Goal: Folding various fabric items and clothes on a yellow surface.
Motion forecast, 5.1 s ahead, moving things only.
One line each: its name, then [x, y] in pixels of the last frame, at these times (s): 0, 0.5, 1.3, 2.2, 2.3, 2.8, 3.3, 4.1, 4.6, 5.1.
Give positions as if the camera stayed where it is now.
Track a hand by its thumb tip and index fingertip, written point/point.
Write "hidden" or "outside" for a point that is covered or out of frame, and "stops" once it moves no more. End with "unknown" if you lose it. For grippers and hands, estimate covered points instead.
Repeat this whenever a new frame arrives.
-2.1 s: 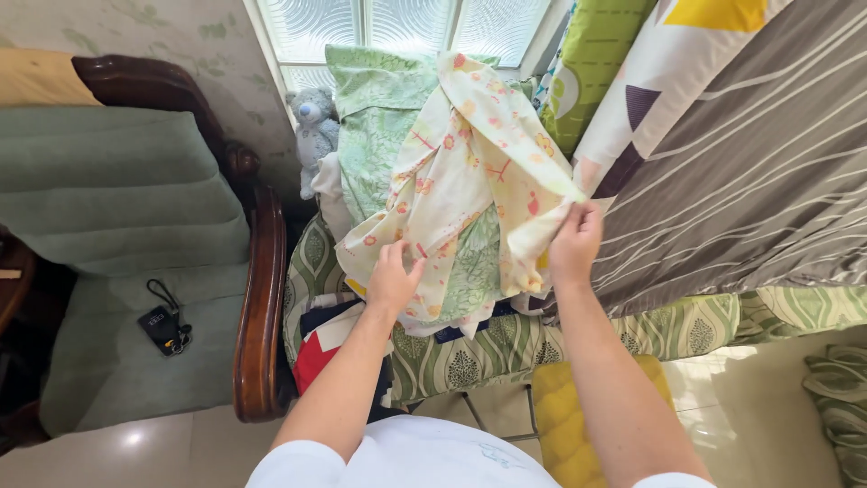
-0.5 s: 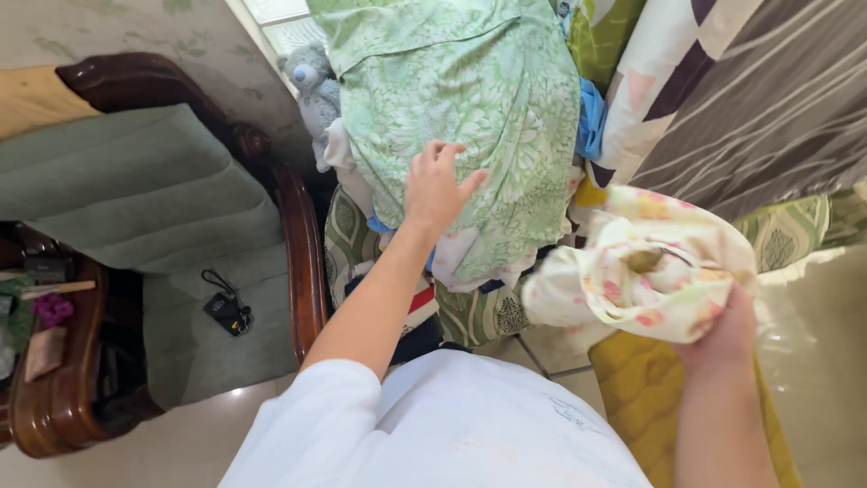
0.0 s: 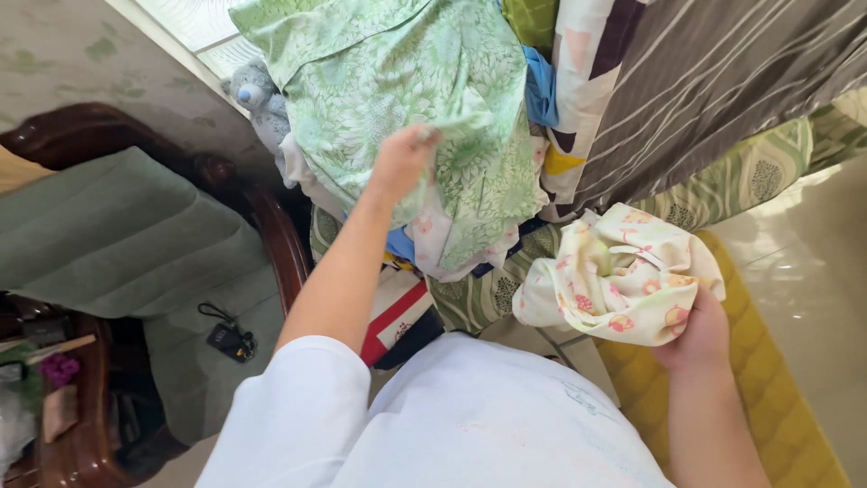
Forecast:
cream cartoon-print pillowcase: [637, 275] [639, 301] [643, 322] [648, 339] [649, 337] [613, 342] [613, 349] [600, 342] [617, 364] hidden
green floral pillowcase: [406, 108] [378, 57] [467, 150] [547, 149] [560, 142] [640, 246] [656, 264] [703, 260] [718, 277] [676, 253]
green floral pillowcase: hidden [515, 79] [515, 79] [515, 79] [515, 79] [515, 79] [521, 128] [722, 210] [651, 200] [632, 176]
left hand: [436, 137]/[437, 130] outside [376, 108]/[359, 108] [568, 94]/[557, 74] [596, 124]/[600, 93] [614, 212]/[620, 188] [517, 173]/[523, 154] [625, 239]/[641, 221] [648, 288]/[646, 255] [682, 298]/[703, 267]
right hand: [692, 282]/[677, 284] [695, 301]/[668, 285] [692, 330]/[671, 321] [694, 355]/[672, 348] [708, 342]/[699, 325] [683, 249]/[685, 233] [705, 282]/[728, 261] [688, 279]/[695, 257] [707, 304]/[733, 285] [675, 274]/[694, 253]

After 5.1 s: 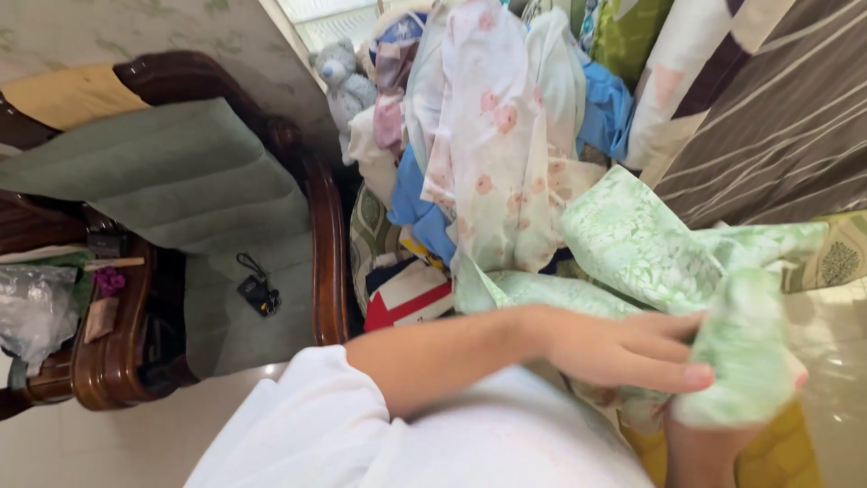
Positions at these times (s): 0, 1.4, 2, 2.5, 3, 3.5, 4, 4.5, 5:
cream cartoon-print pillowcase: hidden [628, 438] [622, 429] [616, 442] [598, 394] [584, 382] [626, 381] [654, 302] [681, 300]
green floral pillowcase: [691, 346] [641, 370] [660, 376] [653, 399] [668, 348] [685, 303] [728, 315] [570, 291] [462, 143]
green floral pillowcase: [643, 251] [636, 294] [642, 290] [627, 306] [573, 283] [591, 277] [510, 223] [446, 182] hidden
white cloth with pink flowers: [494, 142] [514, 189] [460, 144] [485, 151] [616, 141] stops
left hand: [700, 379]/[732, 340] [547, 208]/[552, 193] [447, 153]/[410, 113] [464, 190]/[465, 185] [611, 297]/[598, 241] [605, 274]/[619, 253] unknown
right hand: [699, 339]/[726, 317] [725, 382]/[772, 377] [713, 377]/[752, 364] [691, 387]/[716, 371] [642, 327]/[674, 304] [705, 303]/[680, 286] [818, 324]/[783, 286] [610, 356]/[629, 305] [709, 321]/[731, 292]

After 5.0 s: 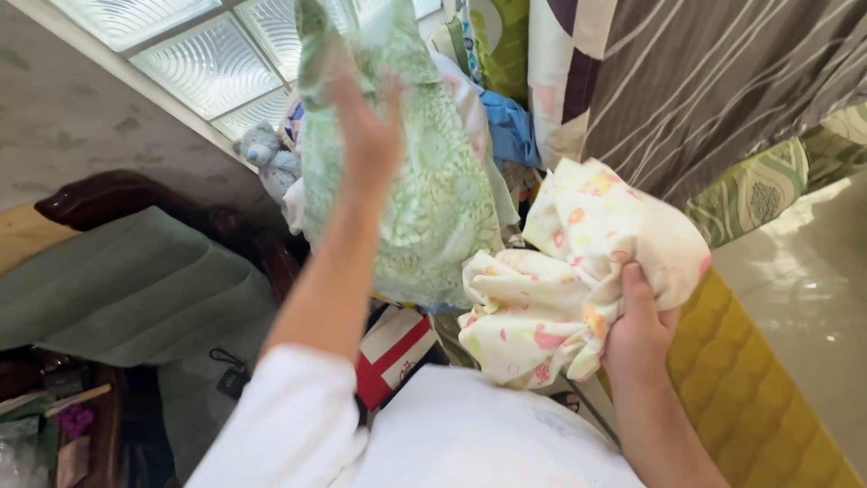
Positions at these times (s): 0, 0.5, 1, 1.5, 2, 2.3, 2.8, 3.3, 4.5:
cream cartoon-print pillowcase: [610, 258] [647, 315] [663, 282] [677, 325] [580, 305] [562, 326] [635, 389] outside [741, 421]
cream cartoon-print pillowcase: [522, 319] [529, 343] [446, 230] [444, 128] [384, 163] stops
green floral pillowcase: [393, 163] [361, 174] stops
left hand: [397, 95]/[355, 68] [518, 296]/[537, 281] [385, 178]/[400, 181] outside/[364, 33] [496, 260]/[484, 220] [544, 381]/[604, 327] [592, 409]/[608, 404] [750, 448]/[765, 459] [723, 340]/[746, 327]
right hand: [635, 268]/[647, 241] [760, 295]/[709, 261] [792, 294]/[755, 257] [761, 294]/[745, 277] [579, 321]/[569, 315] [551, 368]/[548, 376] [679, 459]/[694, 462] outside [805, 464]/[813, 441]

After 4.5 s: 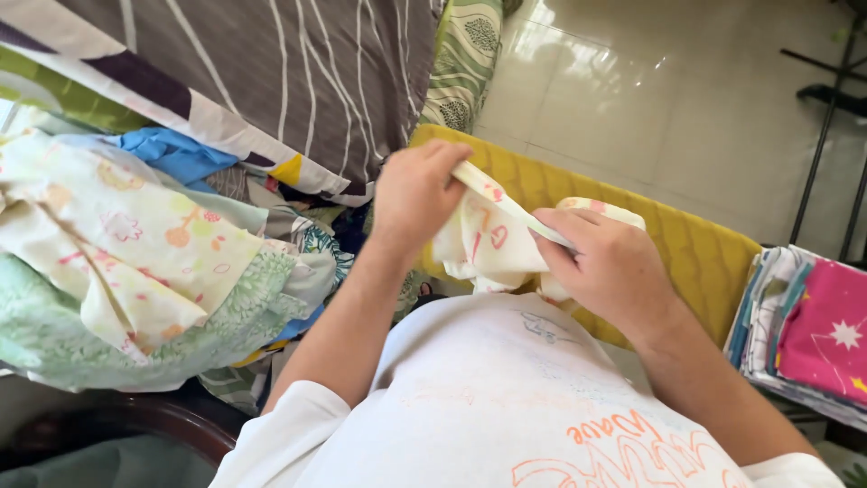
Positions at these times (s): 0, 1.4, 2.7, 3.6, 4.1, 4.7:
cream cartoon-print pillowcase: [501, 237] [508, 221] [449, 197] [399, 224] [307, 291] [208, 337]
left hand: [465, 177]/[469, 155] [597, 269]/[613, 242] [491, 276]/[495, 250] [393, 313]/[399, 300] [166, 403]/[176, 395] [53, 429]/[58, 424]
right hand: [543, 239]/[539, 218] [642, 270]/[653, 259] [505, 268]/[514, 250] [437, 232]/[419, 190] [411, 222]/[409, 209] [388, 194]/[381, 186]

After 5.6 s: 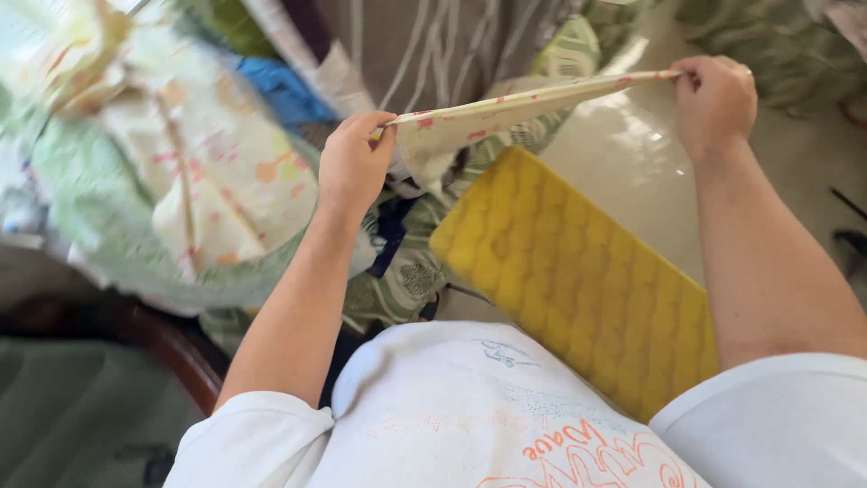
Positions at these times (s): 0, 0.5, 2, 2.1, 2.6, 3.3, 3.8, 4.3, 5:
cream cartoon-print pillowcase: [488, 122] [651, 134] [589, 235] [582, 251] [571, 264] [556, 280] [567, 266] [562, 264] [571, 264]
left hand: [393, 129]/[394, 118] [558, 119]/[560, 114] [465, 237]/[472, 230] [457, 257]/[465, 248] [423, 297]/[437, 290] [405, 315]/[414, 311] [481, 220]/[481, 216] [501, 198]/[496, 195] [467, 242]/[455, 220]
right hand: [684, 81]/[677, 75] [777, 266]/[777, 264] [637, 360]/[636, 355] [623, 376]/[623, 370] [590, 426]/[590, 413] [561, 452]/[560, 437] [644, 354]/[640, 347] [641, 319]/[636, 322] [633, 356]/[614, 361]

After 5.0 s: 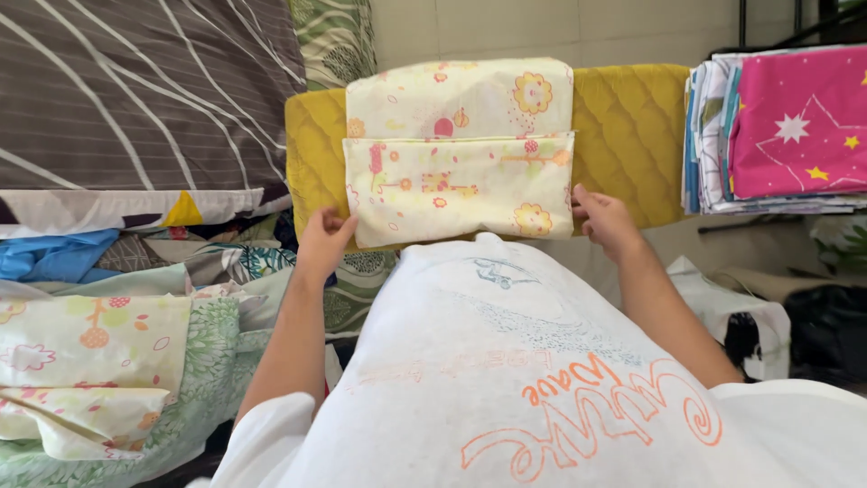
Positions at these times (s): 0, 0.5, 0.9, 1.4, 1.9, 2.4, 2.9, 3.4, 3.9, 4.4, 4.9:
cream cartoon-print pillowcase: [461, 156] [464, 159] [462, 149] [471, 147] [483, 130] [464, 158] [467, 137] [475, 162] [467, 155] stops
left hand: [357, 220]/[335, 207] [358, 233]/[352, 228] [363, 175]/[346, 166] [371, 124]/[362, 121] [382, 99]/[366, 84] [372, 61]/[367, 71] [340, 74]/[336, 61] [367, 199]/[371, 189] [359, 69]/[365, 73] [362, 189]/[338, 184] [355, 222]/[358, 224]
right hand: [578, 188]/[570, 204] [565, 224]/[566, 231] [569, 162]/[566, 174] [576, 123]/[576, 129] [597, 94]/[607, 94] [558, 60]/[574, 69] [610, 51]/[608, 52] [590, 187]/[586, 181] [617, 68]/[607, 66] [568, 172]/[580, 172] [573, 216]/[568, 227]

